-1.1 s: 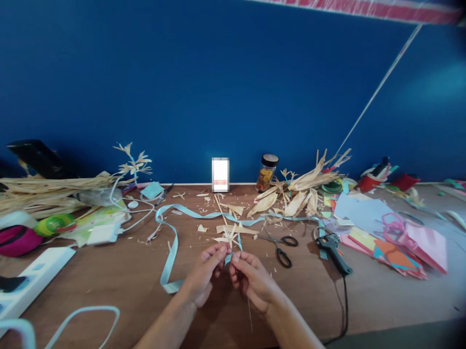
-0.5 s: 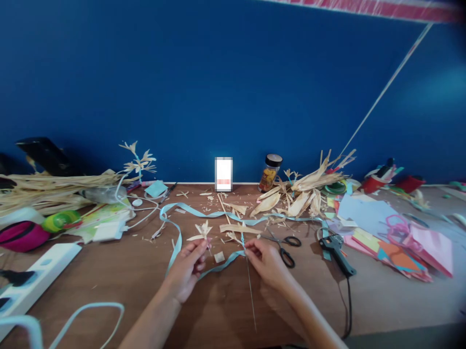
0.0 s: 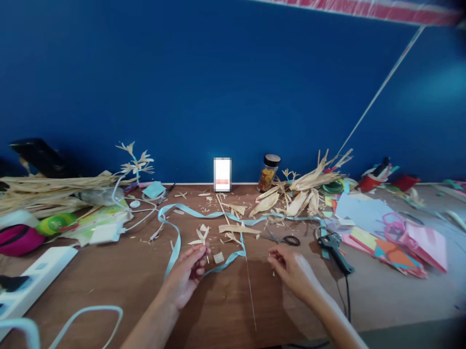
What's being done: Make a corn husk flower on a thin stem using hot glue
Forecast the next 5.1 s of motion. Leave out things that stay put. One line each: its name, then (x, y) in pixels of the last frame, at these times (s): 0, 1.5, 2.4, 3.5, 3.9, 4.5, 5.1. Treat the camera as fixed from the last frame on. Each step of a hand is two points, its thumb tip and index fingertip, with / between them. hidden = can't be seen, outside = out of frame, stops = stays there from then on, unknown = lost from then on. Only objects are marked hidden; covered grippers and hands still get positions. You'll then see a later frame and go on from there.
corn husk flower: (202, 237) (201, 236) (207, 236) (221, 224) (221, 223) (224, 225) (224, 225)
hot glue gun: (334, 250) (334, 241) (358, 239) (261, 223) (245, 235) stops
left hand: (206, 249)/(207, 246) (205, 251)/(205, 247) (207, 252)/(206, 247) (222, 229)/(222, 228) (221, 231)/(222, 231) (223, 231)/(225, 235) (225, 232)/(226, 236)
right hand: (271, 258)/(268, 255) (324, 250)/(324, 246) (352, 247)/(349, 249) (261, 232)/(253, 232) (250, 248)/(246, 259) (249, 248)/(241, 245) (250, 248)/(243, 253)

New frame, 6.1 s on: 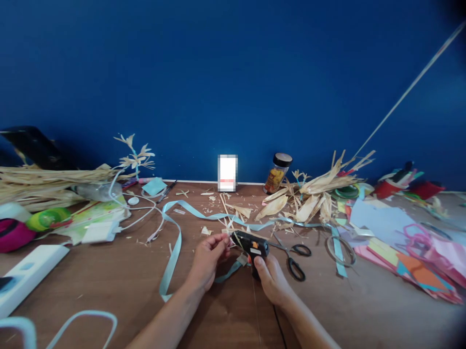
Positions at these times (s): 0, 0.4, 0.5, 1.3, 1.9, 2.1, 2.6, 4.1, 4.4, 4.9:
right hand: (257, 258)/(249, 264) (256, 258)/(250, 262) (257, 257)/(249, 262) (257, 257)/(250, 261) (257, 256)/(248, 261) (259, 256)/(249, 259) (258, 257)/(249, 259) (258, 257)/(248, 255) (259, 257)/(249, 255) (260, 254)/(251, 252)

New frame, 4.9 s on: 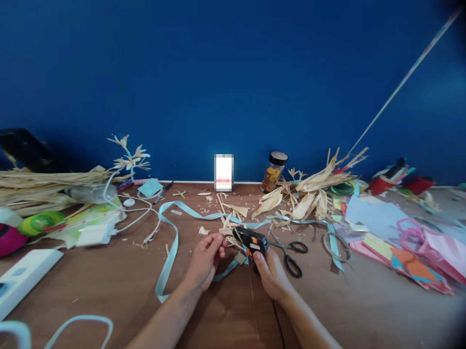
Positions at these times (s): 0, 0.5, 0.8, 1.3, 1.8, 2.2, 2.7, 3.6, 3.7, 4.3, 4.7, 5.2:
corn husk flower: (225, 226) (221, 223) (220, 223) (221, 226) (220, 227) (225, 228) (224, 229) (231, 232) (230, 232) (231, 234) (231, 234) (237, 231)
hot glue gun: (252, 241) (304, 249) (317, 259) (319, 264) (321, 267) stops
small square husk piece: (240, 258) (240, 258) (240, 258) (240, 258) (240, 258) (236, 250) (231, 238) (235, 239) (234, 238) hidden hidden hidden
left hand: (223, 237)/(224, 238) (223, 237)/(222, 236) (225, 237)/(222, 234) (225, 238)/(224, 237) (223, 239)/(222, 239) (224, 241)/(225, 240) (226, 242)/(224, 239) (229, 244)/(227, 241) (227, 243)/(225, 241) (228, 243)/(227, 242) stops
right hand: (257, 252)/(248, 250) (307, 260)/(304, 249) (322, 272)/(325, 265) (323, 273)/(335, 259) (244, 258)/(244, 256) (247, 264)/(246, 261) (237, 234)/(236, 234) (239, 237)/(241, 239) (240, 236)/(243, 236) (247, 236)/(245, 230) (242, 240)/(236, 229) (247, 232)/(245, 231)

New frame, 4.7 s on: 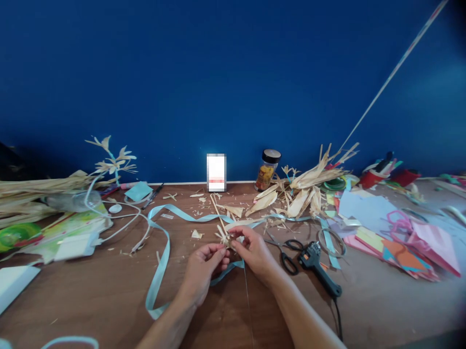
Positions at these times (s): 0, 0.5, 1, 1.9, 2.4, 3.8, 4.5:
left hand: (227, 250)/(225, 248) (224, 249)/(222, 248) (226, 251)/(225, 255) (227, 252)/(226, 257) stops
right hand: (236, 243)/(230, 232) (241, 234)/(239, 233) (242, 235)/(239, 233) (241, 237)/(236, 237) (236, 243)/(235, 240) stops

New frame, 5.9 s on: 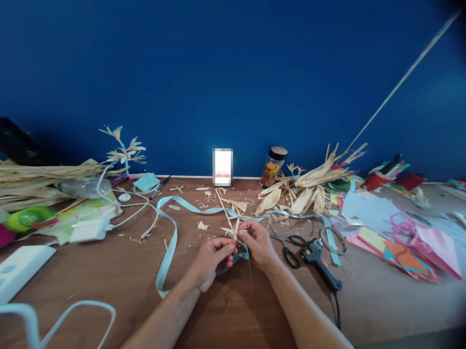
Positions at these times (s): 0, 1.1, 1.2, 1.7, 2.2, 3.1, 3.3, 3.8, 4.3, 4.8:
left hand: (236, 245)/(237, 246) (226, 237)/(226, 236) (226, 237)/(226, 235) (228, 239)/(228, 237) (229, 239)/(229, 238) (231, 242)/(231, 239) (230, 241)/(230, 238) (233, 242)/(233, 239) (234, 244)/(234, 243) (235, 244)/(235, 245)
right hand: (240, 232)/(240, 231) (251, 238)/(247, 238) (249, 239)/(246, 236) (251, 235)/(249, 237) (239, 234)/(238, 233) (239, 238)/(240, 237) stops

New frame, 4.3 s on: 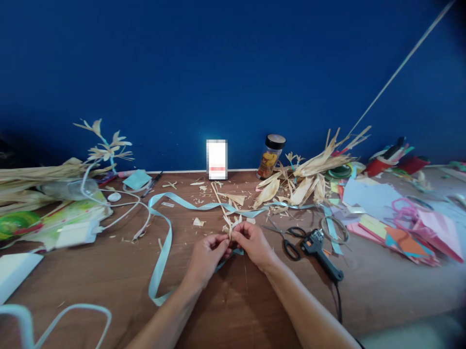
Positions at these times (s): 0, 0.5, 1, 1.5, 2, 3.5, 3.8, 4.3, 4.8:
right hand: (233, 233)/(235, 234) (233, 233)/(235, 234) (233, 235)/(235, 230) (234, 234)/(237, 227) (235, 233)/(237, 227) (238, 226)/(240, 217) (233, 234)/(233, 233) stops

